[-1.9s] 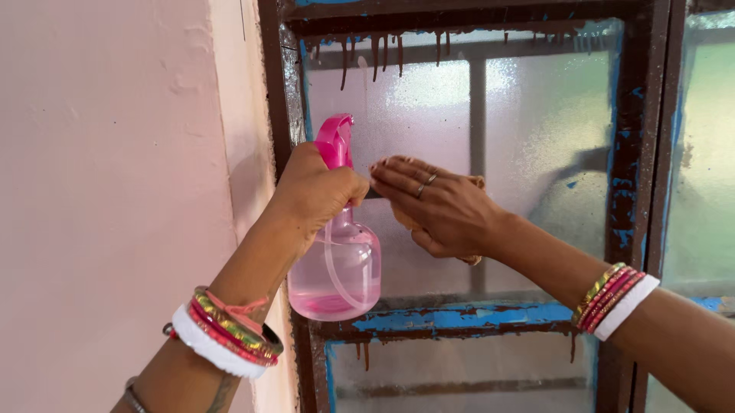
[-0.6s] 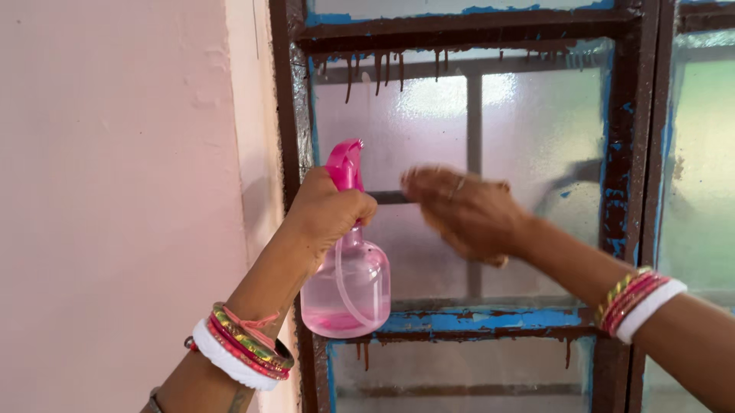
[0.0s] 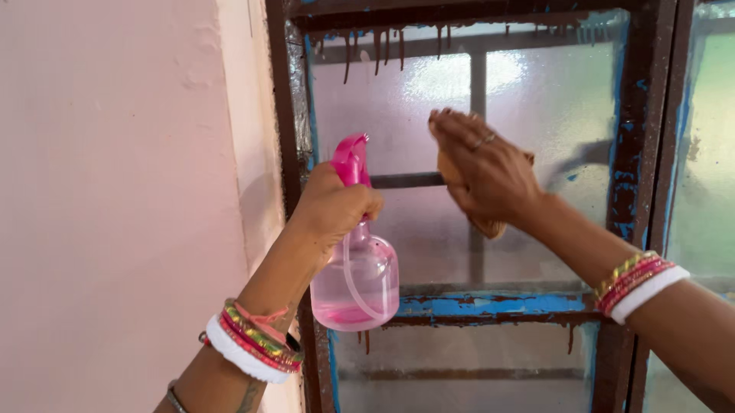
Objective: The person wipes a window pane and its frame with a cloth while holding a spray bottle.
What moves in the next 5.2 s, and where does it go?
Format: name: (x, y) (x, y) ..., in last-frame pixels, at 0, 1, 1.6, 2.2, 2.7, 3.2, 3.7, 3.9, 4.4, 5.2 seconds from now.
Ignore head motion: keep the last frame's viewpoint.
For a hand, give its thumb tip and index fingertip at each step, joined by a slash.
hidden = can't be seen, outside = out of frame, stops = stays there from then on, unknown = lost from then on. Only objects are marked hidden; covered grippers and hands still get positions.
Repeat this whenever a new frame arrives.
pink spray bottle: (356, 251) (379, 258) (413, 259) (439, 261) (387, 252) (366, 255) (354, 259) (354, 256) (352, 258) (373, 263)
tan cleaning cloth: (469, 179) (482, 227) (494, 212) (548, 176) (519, 185) (446, 206) (507, 188) (471, 183) (530, 177) (527, 180)
left hand: (374, 209)/(364, 203) (399, 215)/(392, 211) (431, 220)/(422, 214) (452, 220)/(443, 216) (404, 208)/(392, 205) (387, 218)/(373, 211) (376, 221)/(364, 217) (377, 220)/(360, 211) (372, 222)/(355, 215) (395, 224)/(383, 222)
right hand: (454, 174)/(433, 123) (462, 232)/(422, 195) (476, 202)/(445, 163) (540, 181)/(538, 118) (515, 178)/(534, 121) (435, 198)/(425, 146) (507, 175)/(537, 117) (471, 176)/(481, 110) (530, 155)/(562, 92) (520, 168)/(535, 106)

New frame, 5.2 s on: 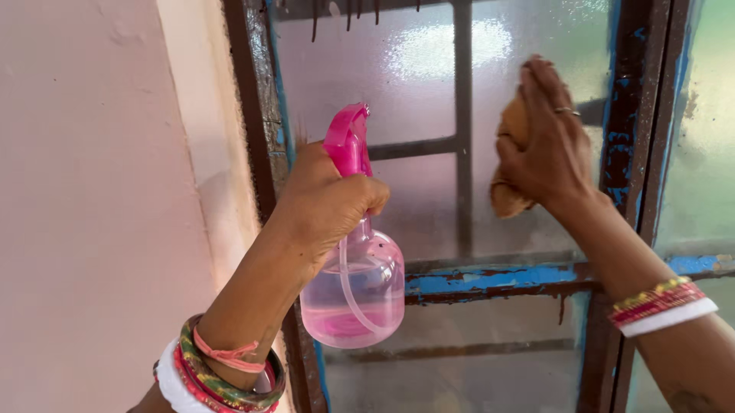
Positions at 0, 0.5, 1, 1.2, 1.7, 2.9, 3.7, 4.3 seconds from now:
pink spray bottle: (354, 244) (371, 239) (356, 236) (352, 240) (350, 251) (358, 255) (319, 255) (332, 267)
tan cleaning cloth: (518, 149) (547, 153) (452, 155) (438, 197) (459, 159) (475, 168) (405, 165) (445, 214)
left hand: (377, 200)/(363, 198) (393, 196)/(379, 191) (375, 198)/(368, 189) (372, 203)/(365, 191) (368, 211)/(359, 199) (381, 213)/(362, 207) (339, 216)/(325, 201) (354, 226)/(336, 212)
right hand: (511, 136)/(527, 66) (545, 137)/(584, 69) (447, 150)/(454, 104) (428, 196)/(407, 141) (442, 155)/(415, 106) (466, 160)/(472, 91) (388, 149)/(375, 103) (432, 218)/(404, 166)

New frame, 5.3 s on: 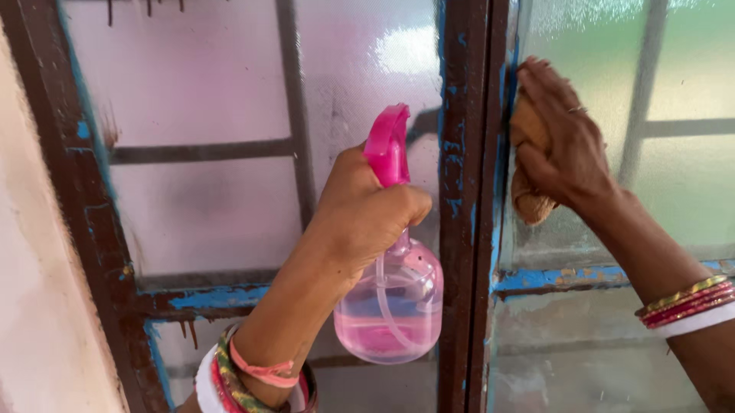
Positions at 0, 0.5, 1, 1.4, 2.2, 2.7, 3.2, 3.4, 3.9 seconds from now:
pink spray bottle: (392, 252) (439, 265) (483, 263) (459, 272) (458, 279) (450, 267) (449, 267) (467, 269) (566, 254)
tan cleaning cloth: (532, 149) (529, 140) (534, 208) (510, 173) (508, 197) (516, 149) (521, 193) (521, 150) (594, 150)
left hand: (414, 210)/(400, 200) (467, 217)/(453, 210) (514, 212)/(508, 187) (479, 232)/(473, 216) (480, 230)/(470, 217) (477, 221)/(465, 210) (482, 222)/(477, 192) (500, 222)/(496, 182) (591, 210)/(585, 185)
right hand: (531, 137)/(532, 71) (519, 118)/(526, 60) (512, 206)/(511, 149) (495, 160)/(480, 106) (491, 190)/(471, 134) (504, 129)/(515, 63) (509, 185)/(513, 118) (506, 132)/(519, 65) (582, 136)/(604, 67)

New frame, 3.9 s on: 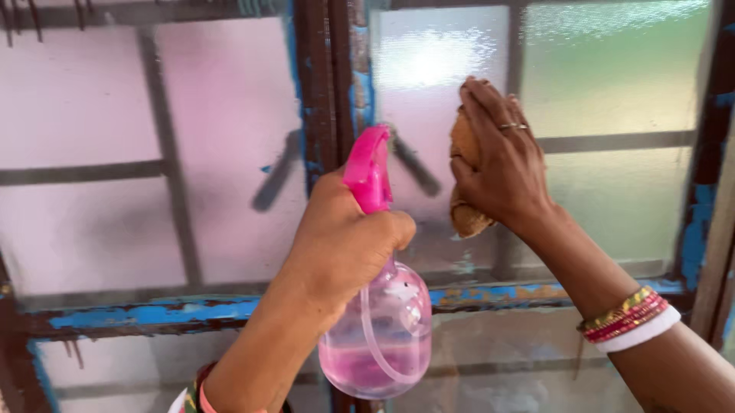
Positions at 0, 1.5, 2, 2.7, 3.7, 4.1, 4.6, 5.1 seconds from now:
pink spray bottle: (376, 276) (376, 232) (379, 232) stops
tan cleaning cloth: (470, 168) (471, 169) (540, 173) (503, 161) (479, 165) (509, 159) (554, 159) (501, 162)
left hand: (404, 231)/(398, 205) (398, 195)/(391, 173) (398, 196)/(389, 173) (401, 197)/(392, 173) (402, 197)/(393, 185) (405, 196)/(396, 171) stops
right hand: (461, 154)/(466, 85) (457, 155)/(468, 87) (537, 154)/(556, 90) (494, 149)/(507, 84) (471, 153)/(478, 90) (508, 137)/(534, 71) (550, 139)/(566, 79) (497, 147)/(517, 86)

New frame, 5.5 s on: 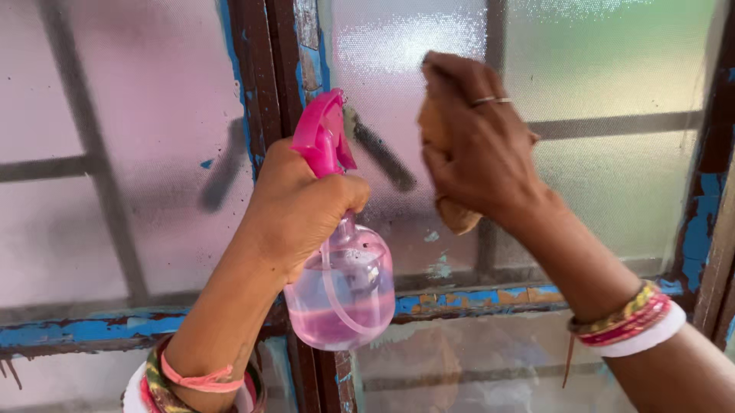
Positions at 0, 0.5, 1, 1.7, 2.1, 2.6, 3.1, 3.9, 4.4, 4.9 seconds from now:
pink spray bottle: (339, 239) (339, 238) (340, 240) (379, 256) (422, 257) (413, 256) stops
tan cleaning cloth: (451, 156) (561, 144) (419, 152) (629, 130) (624, 138) (609, 195) (541, 167) (541, 199) (559, 149) (543, 200)
left hand: (360, 197)/(350, 168) (360, 198)/(350, 168) (358, 200)/(350, 177) (403, 215)/(395, 191) (444, 209)/(434, 202) (431, 217)/(424, 203) stops
right hand: (438, 140)/(431, 67) (568, 126)/(583, 69) (401, 137)/(394, 63) (635, 102)/(670, 47) (626, 115)/(675, 60) (604, 180)/(639, 111) (528, 143)/(530, 85) (527, 196)/(492, 156) (533, 135)/(521, 82) (520, 196)/(484, 158)

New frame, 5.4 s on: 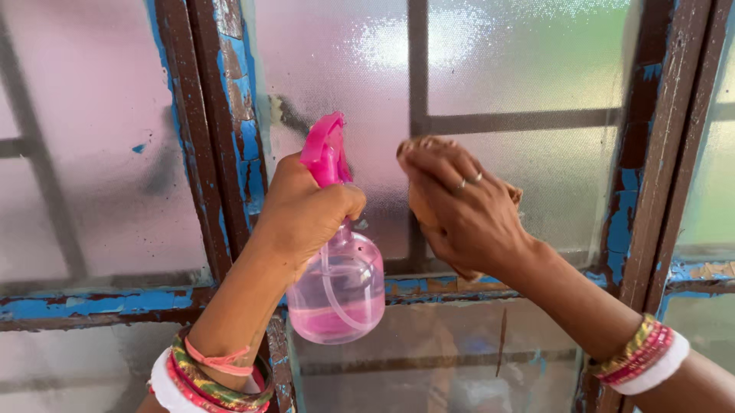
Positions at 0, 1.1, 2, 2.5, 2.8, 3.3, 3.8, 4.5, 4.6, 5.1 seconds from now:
pink spray bottle: (335, 244) (242, 280) (316, 300) (351, 294) (303, 289) (256, 282) (247, 258) (236, 267) stops
tan cleaning cloth: (447, 213) (352, 201) (462, 176) (522, 156) (491, 159) (447, 176) (382, 174) (376, 169) (359, 201) (380, 163)
left hand: (359, 205)/(350, 193) (271, 233)/(256, 221) (350, 245)/(351, 196) (377, 237)/(372, 216) (325, 237)/(335, 187) (281, 233)/(289, 191) (263, 206)/(257, 147) (261, 224)/(255, 213) stops
right hand: (433, 212)/(407, 161) (334, 188)/(314, 134) (452, 160)/(451, 101) (525, 140)/(545, 85) (492, 142)/(518, 73) (448, 155)/(450, 83) (373, 165)/(366, 91) (362, 154)/(348, 90) (341, 191)/(319, 144) (361, 153)/(332, 94)

